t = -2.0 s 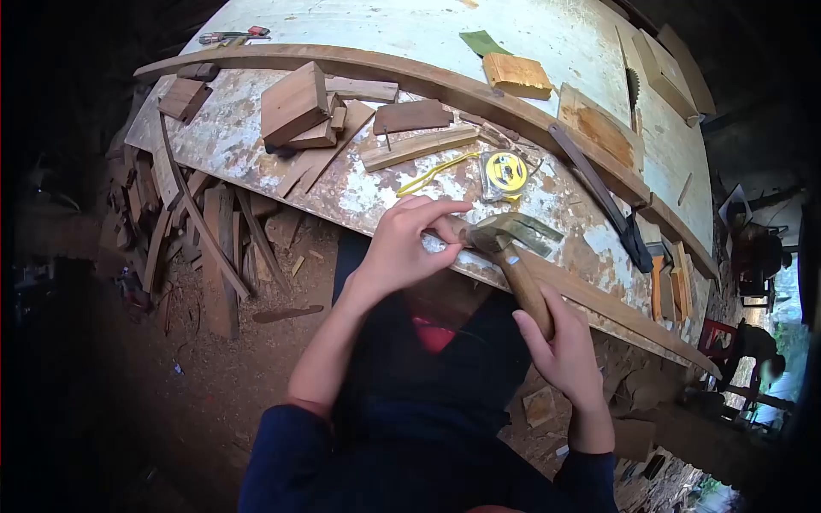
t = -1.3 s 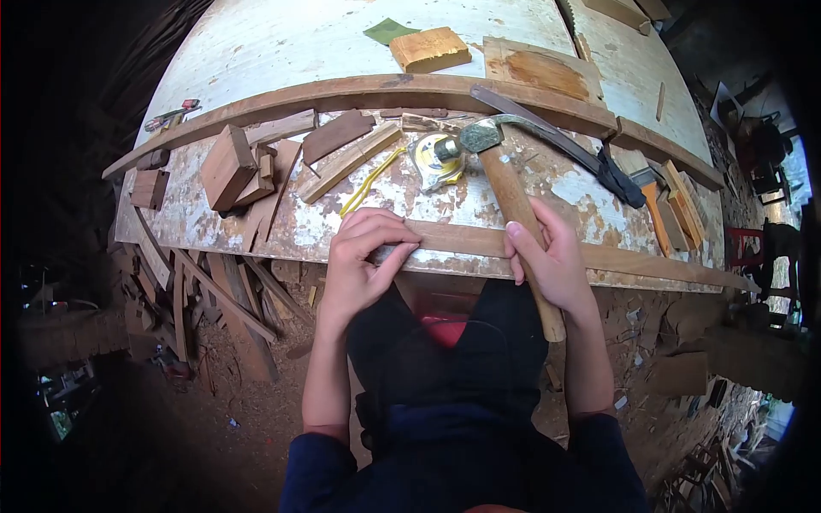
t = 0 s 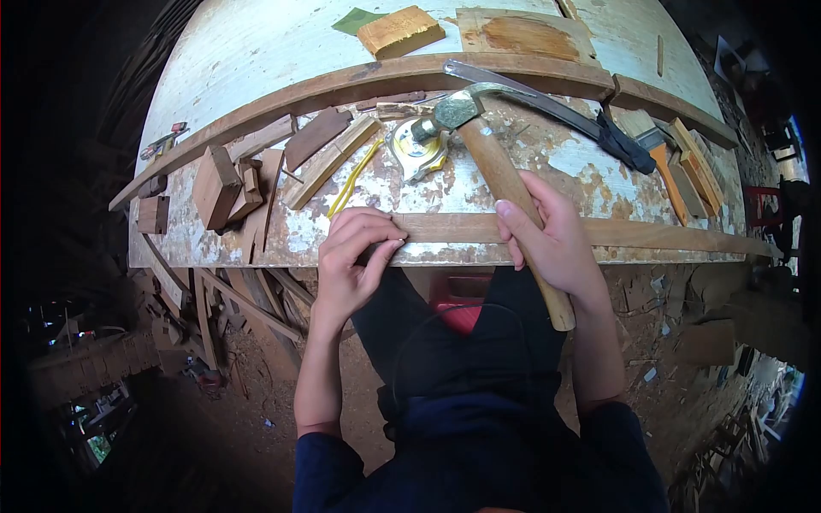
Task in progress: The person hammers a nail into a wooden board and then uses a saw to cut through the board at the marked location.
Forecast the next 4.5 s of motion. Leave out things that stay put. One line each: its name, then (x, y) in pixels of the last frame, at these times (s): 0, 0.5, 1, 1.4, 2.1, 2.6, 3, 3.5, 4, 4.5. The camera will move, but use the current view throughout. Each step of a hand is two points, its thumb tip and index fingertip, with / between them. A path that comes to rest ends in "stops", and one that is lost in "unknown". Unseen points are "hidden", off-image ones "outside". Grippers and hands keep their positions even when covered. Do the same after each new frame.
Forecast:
claw hammer with wooden handle: (494, 167) (496, 168) (497, 168) (497, 168) (494, 167) (484, 234) (477, 238) (494, 228) (491, 207) (488, 196)
left hand: (395, 241)/(396, 234) (397, 238)/(396, 233) (396, 235)/(393, 230) (397, 235)/(395, 229) (400, 238)/(399, 222) (396, 239)/(384, 202) (392, 241)/(378, 208) (390, 241)/(374, 207) (393, 241)/(379, 209) (399, 239)/(394, 233)
right hand: (498, 205)/(490, 194) (497, 207)/(490, 194) (497, 208)/(490, 188) (497, 206)/(490, 194) (496, 207)/(489, 194) (501, 289)/(500, 236) (490, 287)/(486, 240) (498, 280)/(498, 240) (495, 257)/(491, 220) unknown

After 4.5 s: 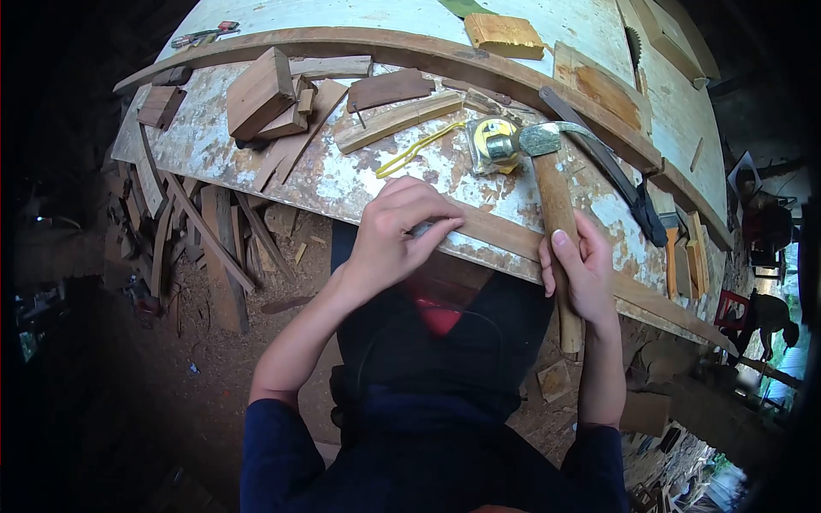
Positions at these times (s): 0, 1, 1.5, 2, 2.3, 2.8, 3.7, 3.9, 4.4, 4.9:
claw hammer with wooden handle: (553, 216) (549, 196) (549, 196) (548, 197) (548, 198) (549, 198) (529, 246) (544, 236) (532, 234) (516, 239)
small metal nail: (462, 221) (456, 221) (455, 212) (447, 208) (454, 212) stops
left hand: (452, 223)/(453, 216) (444, 216)/(453, 210) (443, 214)/(452, 208) (438, 206)/(446, 198) (442, 212)/(453, 205) (448, 213)/(456, 202) (445, 215)/(446, 176) (445, 214)/(446, 176) (444, 212)/(444, 176) (443, 218)/(442, 181)

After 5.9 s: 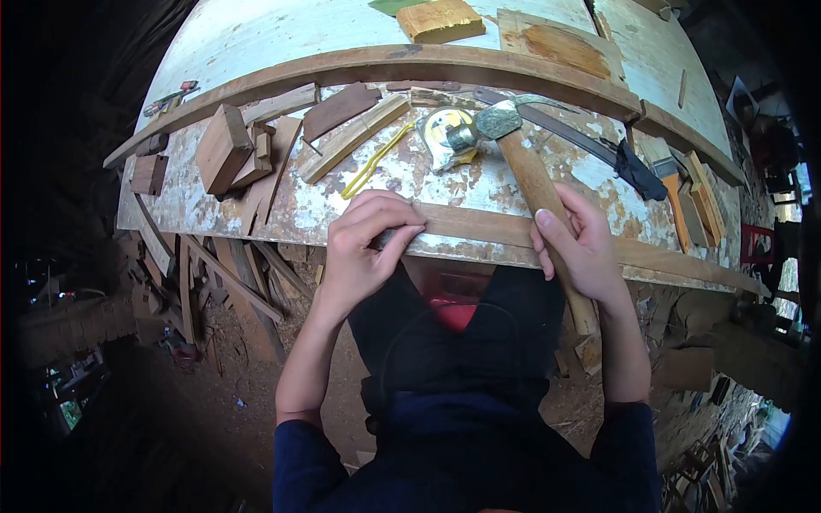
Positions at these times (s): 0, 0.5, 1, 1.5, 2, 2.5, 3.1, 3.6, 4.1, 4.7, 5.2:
claw hammer with wooden handle: (531, 177) (527, 184) (527, 183) (527, 183) (513, 229) (491, 226) (502, 223) (486, 232) (541, 171) (532, 172) (533, 175)
left hand: (413, 227)/(418, 219) (412, 220)/(415, 214) (410, 215)/(414, 208) (416, 218)/(419, 209) (409, 219)/(394, 181) (409, 218)/(391, 175) (410, 224)/(393, 177) (413, 226)/(395, 175) (420, 224)/(419, 221) (416, 221)/(415, 209) (414, 222)/(411, 217)
right hand: (537, 213)/(523, 196) (534, 219)/(521, 204) (536, 222)/(523, 203) (535, 221)/(522, 206) (516, 283)/(524, 228) (504, 280)/(516, 233) (510, 283)/(516, 233) (505, 285)/(508, 242) (540, 203)/(527, 182) (534, 207)/(520, 188) (534, 207)/(522, 193)

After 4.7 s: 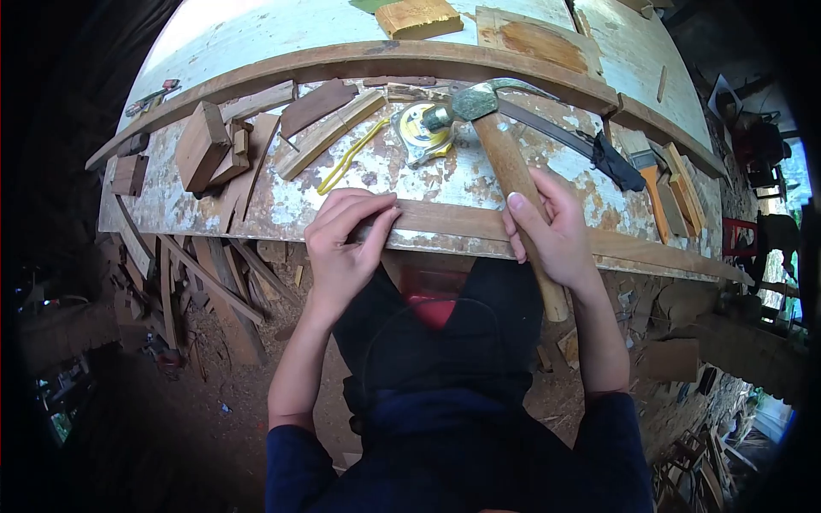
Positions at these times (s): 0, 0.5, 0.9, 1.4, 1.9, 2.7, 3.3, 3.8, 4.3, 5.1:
claw hammer with wooden handle: (507, 163) (507, 165) (506, 164) (506, 165) (503, 167) (464, 214) (512, 216) (473, 212) (506, 178) (512, 164)
left hand: (391, 214)/(390, 201) (389, 214)/(386, 210) (388, 208)/(385, 204) (393, 209)/(392, 201) (391, 212)/(384, 170) (390, 212)/(371, 171) (387, 215)/(372, 175) (388, 215)/(369, 170) (396, 218)/(393, 201) (390, 210)/(393, 203)
right hand: (509, 197)/(495, 179) (509, 197)/(497, 184) (509, 199)/(497, 189) (509, 199)/(496, 186) (507, 208)/(498, 180) (483, 270)/(488, 222) (497, 273)/(505, 224) (486, 264)/(492, 221) (510, 214)/(499, 187) (517, 196)/(502, 182)

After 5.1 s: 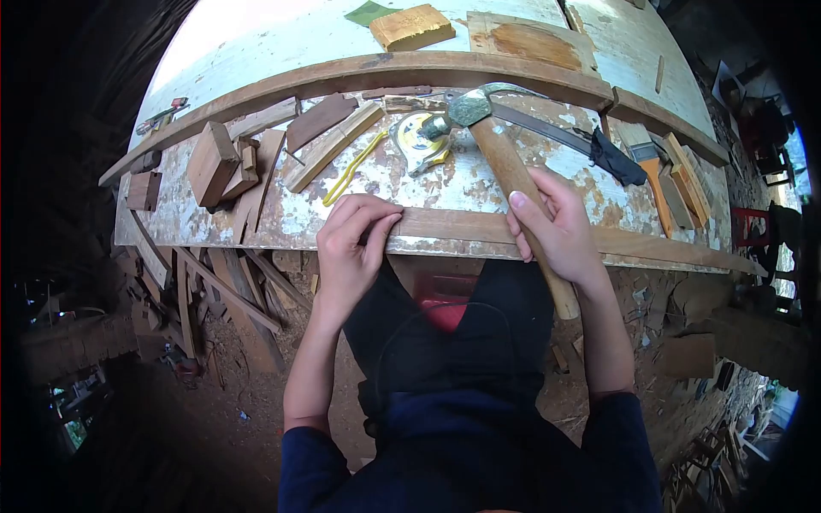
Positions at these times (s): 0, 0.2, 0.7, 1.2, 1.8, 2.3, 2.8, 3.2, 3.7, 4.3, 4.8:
claw hammer with wooden handle: (505, 165) (505, 165) (503, 165) (504, 165) (497, 186) (479, 214) (490, 216) (454, 237) (512, 185) (514, 162) (511, 162)
left hand: (392, 217)/(394, 210) (393, 220)/(392, 215) (391, 212)/(390, 207) (393, 214)/(398, 202) (393, 217)/(372, 168) (391, 219)/(370, 174) (394, 223)/(377, 179) (392, 226)/(376, 182) (398, 224)/(392, 195) (399, 224)/(393, 221) (396, 222)/(390, 220)
right hand: (512, 197)/(498, 184) (512, 196)/(498, 182) (511, 197)/(499, 181) (509, 197)/(497, 180) (505, 233)/(504, 202) (490, 269)/(489, 223) (493, 272)/(493, 224) (481, 274)/(482, 230) (513, 220)/(504, 192) (515, 195)/(502, 176) (513, 194)/(501, 181)

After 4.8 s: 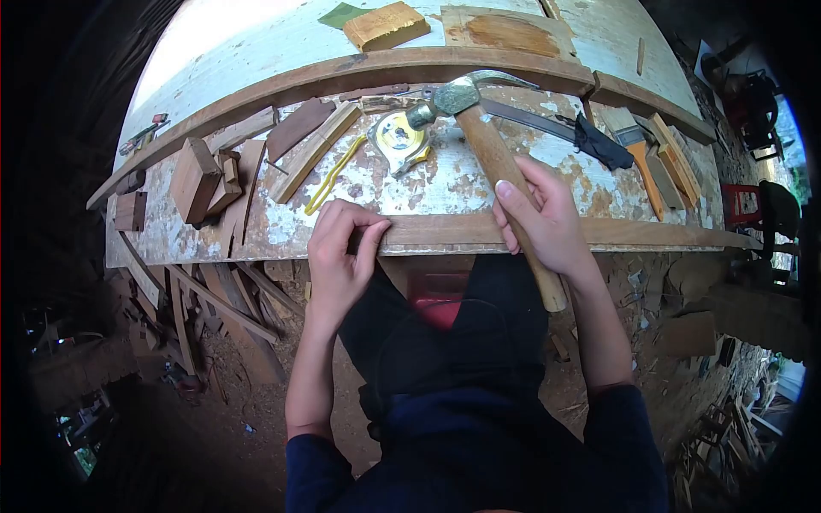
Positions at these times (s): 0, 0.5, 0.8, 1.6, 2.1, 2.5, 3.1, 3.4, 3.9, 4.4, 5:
claw hammer with wooden handle: (494, 154) (493, 153) (492, 152) (491, 154) (491, 153) (489, 176) (449, 226) (447, 228) (449, 232) (486, 179) (477, 162)
small metal nail: (389, 223) (372, 224) (383, 218) (386, 219) (388, 218) (380, 224) (374, 227) (375, 227) (374, 225) (388, 216) (389, 219)
left hand: (381, 223)/(375, 222) (367, 220)/(363, 222) (377, 218)/(372, 216) (379, 220)/(374, 218) (380, 222)/(381, 210) (375, 226)/(351, 172) (375, 226)/(341, 170) (375, 227)/(343, 170) (374, 224)/(343, 170) (382, 226)/(380, 204) (381, 221)/(380, 216)

